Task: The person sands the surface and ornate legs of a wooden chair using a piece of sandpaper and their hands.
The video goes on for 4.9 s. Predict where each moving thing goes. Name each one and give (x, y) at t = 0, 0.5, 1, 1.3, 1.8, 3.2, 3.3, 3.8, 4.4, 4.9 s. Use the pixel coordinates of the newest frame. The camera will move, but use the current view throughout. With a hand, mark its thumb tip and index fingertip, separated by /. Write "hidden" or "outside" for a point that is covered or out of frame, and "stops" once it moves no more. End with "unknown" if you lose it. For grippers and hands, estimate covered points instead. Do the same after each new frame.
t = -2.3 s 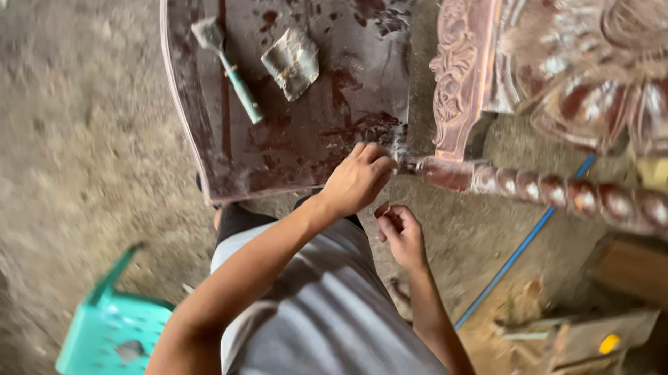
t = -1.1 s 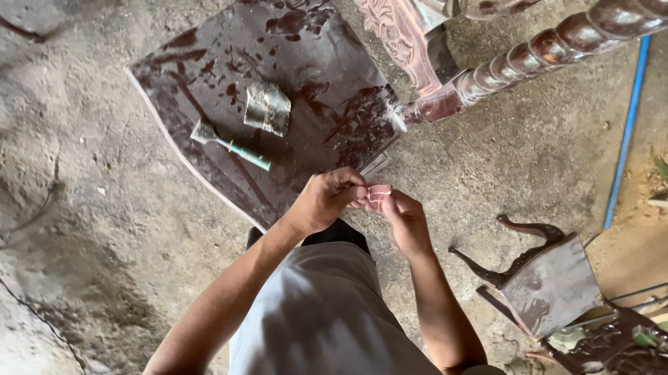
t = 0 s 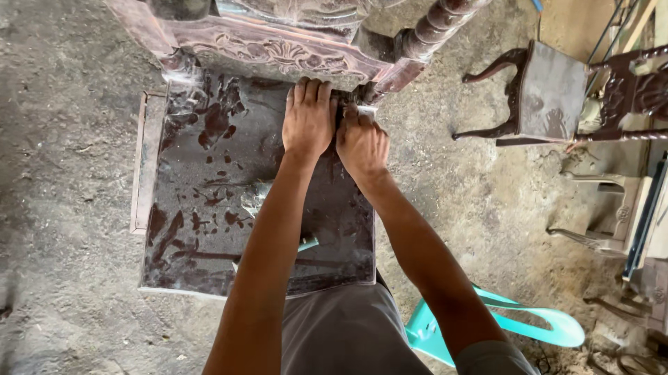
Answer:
small reddish sandpaper piece: hidden hidden hidden hidden hidden (369, 116) (377, 119) (348, 113) (370, 116) (362, 115)
left hand: (334, 103)/(326, 84) (332, 100)/(327, 86) (327, 94)/(324, 84) (326, 92)/(321, 78) (331, 95)/(323, 89) (330, 89)/(322, 88) (329, 88)/(320, 89) (330, 89)/(321, 90) (330, 88)/(321, 84) (330, 84)/(321, 89)
right hand: (349, 120)/(353, 110) (352, 118)/(352, 115) (353, 107)/(352, 99) (356, 111)/(355, 102) (359, 114)/(357, 102) (384, 115)/(377, 122) (388, 120)/(380, 123) (362, 118)/(357, 110) (377, 123)/(372, 112) (375, 119)/(361, 112)

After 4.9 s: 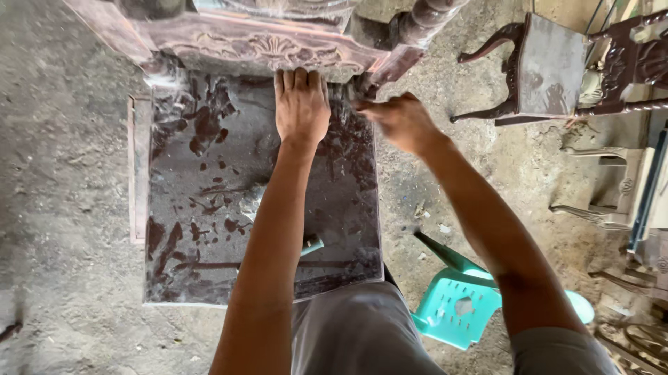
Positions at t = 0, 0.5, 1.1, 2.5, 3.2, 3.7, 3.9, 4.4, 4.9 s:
small reddish sandpaper piece: (358, 105) (466, 233) (473, 188) hidden hidden hidden hidden hidden (450, 310)
paintbrush with teal handle: (310, 247) (310, 247) (310, 247) (394, 261) (459, 336) (502, 338) (504, 337) (492, 326) (492, 326)
crumpled gray-green sandpaper sheet: (252, 202) (252, 202) (252, 202) (252, 202) (264, 249) (254, 336) (247, 336) (333, 305) (427, 300)
left hand: (321, 74)/(313, 79) (334, 84)/(322, 69) (365, 159)/(360, 140) (412, 268)/(401, 253) (305, 283)/(315, 273) (290, 352)/(281, 346) (291, 353)/(277, 356) (371, 328)/(362, 321) (459, 329)/(455, 305)
right hand: (373, 107)/(357, 102) (471, 237)/(467, 244) (478, 196)/(476, 181) (406, 285)/(404, 271) (457, 330)/(450, 336) (499, 327)/(491, 332) (495, 330)/(488, 331) (441, 316)/(439, 307) (461, 316)/(457, 305)

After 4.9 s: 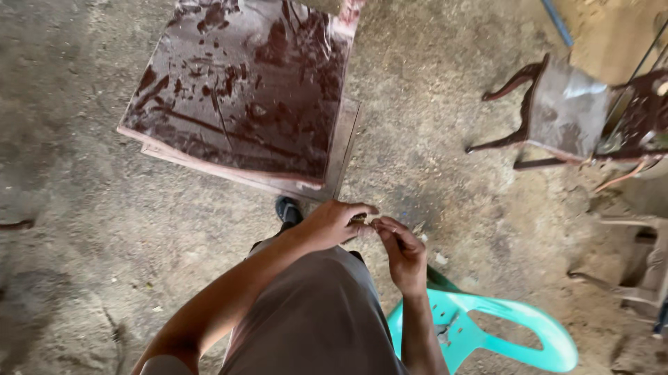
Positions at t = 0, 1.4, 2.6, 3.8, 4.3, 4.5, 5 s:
small reddish sandpaper piece: (374, 223) (338, 88) (347, 42) (334, 97) (343, 49) (330, 80) (390, 85)
crumpled gray-green sandpaper sheet: (358, 219) (274, 39) (273, 34) (272, 32) (271, 29) (265, 25) (367, 80)
left hand: (372, 229)/(376, 209) (272, 39)/(265, 35) (265, 39)/(260, 26) (263, 35)/(258, 24) (270, 40)/(260, 24) (267, 36)/(259, 24) (388, 82)/(376, 68)
right hand: (383, 232)/(382, 220) (346, 89)/(335, 73) (355, 53)/(341, 43) (353, 84)/(339, 70) (358, 66)/(342, 57) (344, 92)/(333, 86) (396, 85)/(387, 85)

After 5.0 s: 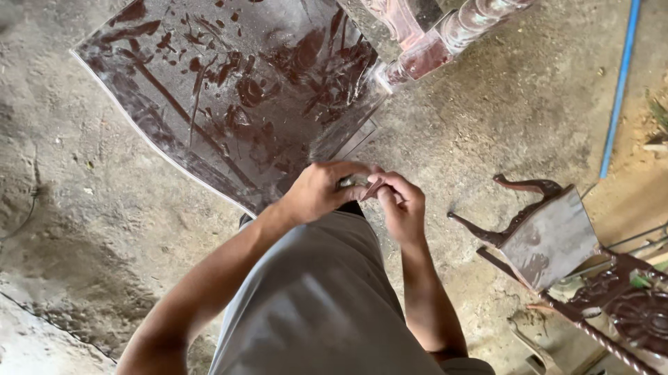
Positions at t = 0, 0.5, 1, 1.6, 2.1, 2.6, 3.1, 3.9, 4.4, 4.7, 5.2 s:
small reddish sandpaper piece: (373, 189) (356, 189) (293, 133) (250, 175) (199, 198) (231, 184) (254, 191) (258, 219) (303, 200) (335, 180) (363, 101)
crumpled gray-green sandpaper sheet: (345, 182) (324, 210) (271, 159) (226, 200) (178, 229) (212, 217) (236, 227) (223, 222) (269, 196) (254, 178) (210, 124)
left hand: (366, 194)/(368, 165) (341, 210)/(345, 203) (284, 155)/(282, 150) (242, 198)/(236, 186) (195, 220)/(188, 212) (232, 206)/(222, 199) (254, 211)/(246, 204) (246, 221)/(240, 216) (283, 203)/(280, 193) (269, 176)/(265, 163) (215, 128)/(205, 120)
right hand: (383, 184)/(373, 181) (428, 200)/(424, 180) (532, 311)/(513, 287) outside outside/(340, 359) (487, 135)/(428, 190) (337, 129)/(324, 155) (264, 231)/(255, 211) (317, 197)/(303, 195) (331, 178)/(325, 165) (350, 128)/(346, 125)

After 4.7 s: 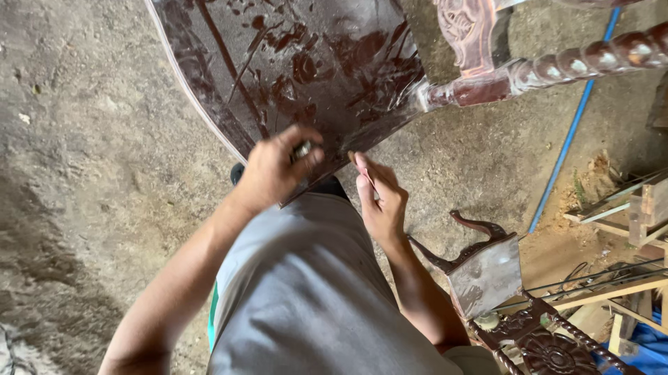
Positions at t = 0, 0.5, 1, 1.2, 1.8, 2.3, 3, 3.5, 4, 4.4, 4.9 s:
small reddish sandpaper piece: (366, 175) (410, 111) (383, 127) (372, 139) (375, 131) (407, 113) (374, 132) (366, 139) (403, 116) (421, 159) (409, 163)
crumpled gray-green sandpaper sheet: (302, 151) (262, 84) (258, 87) (260, 87) (264, 86) (353, 94) (352, 93) (354, 97) (353, 94) (350, 102) hidden
left hand: (318, 154)/(315, 140) (264, 90)/(259, 78) (261, 85)/(256, 76) (260, 87)/(256, 80) (266, 81)/(258, 77) (349, 96)/(348, 82) (353, 90)/(346, 80) (355, 96)/(351, 81) (351, 96)/(346, 82) (349, 98)/(363, 74) (355, 169)/(368, 150)
right hand: (364, 172)/(359, 159) (390, 132)/(385, 128) (380, 136)/(380, 124) (384, 137)/(384, 142) (384, 138)/(388, 125) (397, 124)/(405, 111) (373, 137)/(376, 129) (409, 141)/(385, 127) (399, 121)/(397, 116) (417, 170)/(412, 157) (411, 173)/(410, 159)

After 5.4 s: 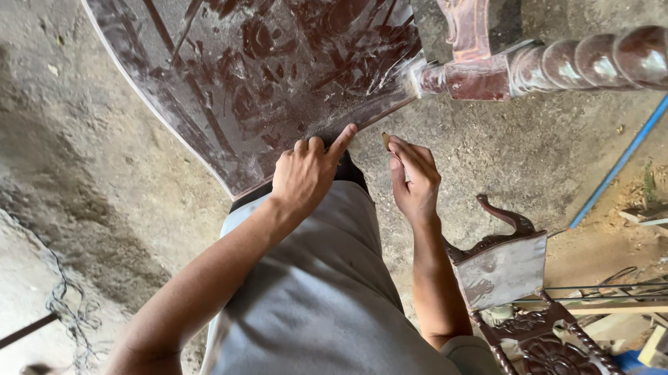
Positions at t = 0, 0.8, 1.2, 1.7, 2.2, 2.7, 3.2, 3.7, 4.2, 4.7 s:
small reddish sandpaper piece: (388, 143) (400, 93) (400, 121) (324, 71) (170, 101) (137, 155) (293, 193) (427, 193) (448, 183) (443, 93)
crumpled gray-green sandpaper sheet: hidden (325, 146) (261, 106) (217, 50) (133, 97) (111, 136) (267, 176) (427, 117) (424, 117) (406, 92)
left hand: (324, 157)/(350, 123) (327, 143)/(332, 104) (270, 91)/(265, 56) (238, 46)/(221, 29) (158, 100)/(154, 78) (132, 150)/(143, 133) (286, 192)/(281, 181) (449, 135)/(432, 67) (449, 100)/(445, 75) (419, 97)/(415, 87)
right hand: (395, 157)/(395, 142) (399, 110)/(403, 90) (400, 135)/(402, 116) (328, 86)/(326, 60) (164, 108)/(168, 96) (125, 154)/(134, 146) (293, 200)/(294, 189) (431, 208)/(420, 193) (456, 196)/(438, 193) (442, 109)/(441, 94)

